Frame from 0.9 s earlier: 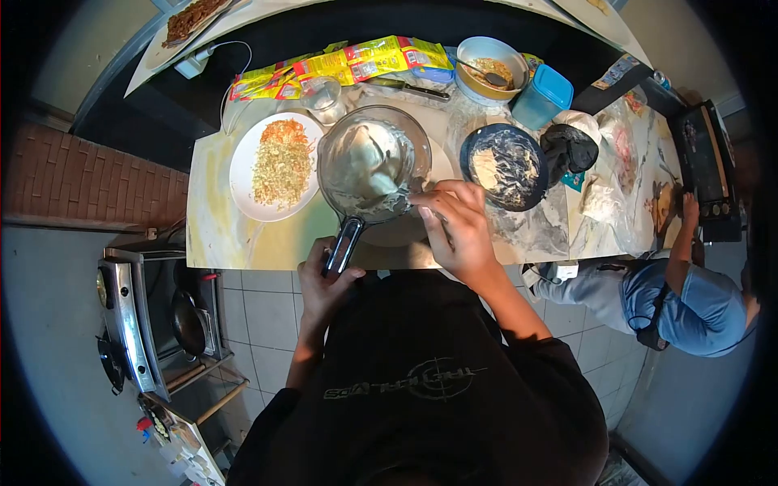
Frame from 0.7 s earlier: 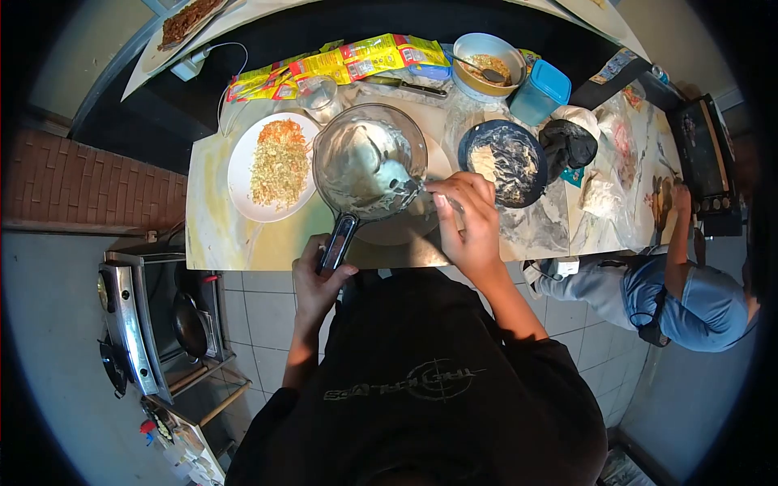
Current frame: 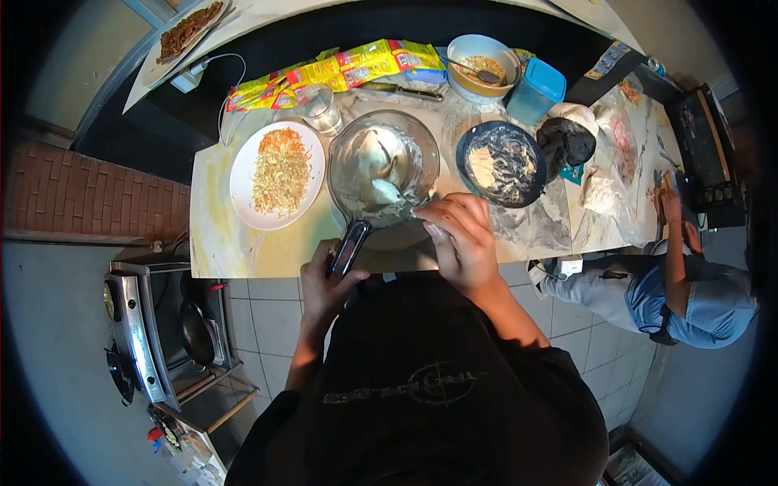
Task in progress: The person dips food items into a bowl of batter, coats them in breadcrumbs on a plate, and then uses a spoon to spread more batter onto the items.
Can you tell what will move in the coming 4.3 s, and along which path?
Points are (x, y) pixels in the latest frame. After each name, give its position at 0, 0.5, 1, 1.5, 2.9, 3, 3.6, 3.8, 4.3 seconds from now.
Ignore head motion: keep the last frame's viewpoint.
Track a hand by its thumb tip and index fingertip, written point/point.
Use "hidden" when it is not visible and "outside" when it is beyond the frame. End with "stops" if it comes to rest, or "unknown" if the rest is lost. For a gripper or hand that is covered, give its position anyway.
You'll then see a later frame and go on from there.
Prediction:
steel saucepan with black handle: (382, 171) (392, 173) (402, 178) (406, 172) (409, 187) (426, 193) (403, 228) (387, 244) (452, 260)
batter-coated metal spoon: (405, 203) (418, 201) (444, 194) (427, 209) (455, 203) (478, 197) (448, 235) (433, 248) (492, 253)
left hand: (370, 267)/(343, 243) (376, 274)/(348, 248) (380, 273)/(355, 247) (385, 261)/(365, 241) (375, 276)/(368, 254) (382, 272)/(373, 254) (330, 296)/(341, 270) (323, 318)/(333, 294) (403, 346)/(402, 319)
right hand: (427, 223)/(420, 208) (449, 223)/(428, 204) (457, 207)/(453, 188) (449, 237)/(442, 221) (477, 200)/(483, 181) (489, 203)/(501, 182) (545, 201)/(552, 205) (542, 185)/(548, 189) (556, 196)/(554, 193)

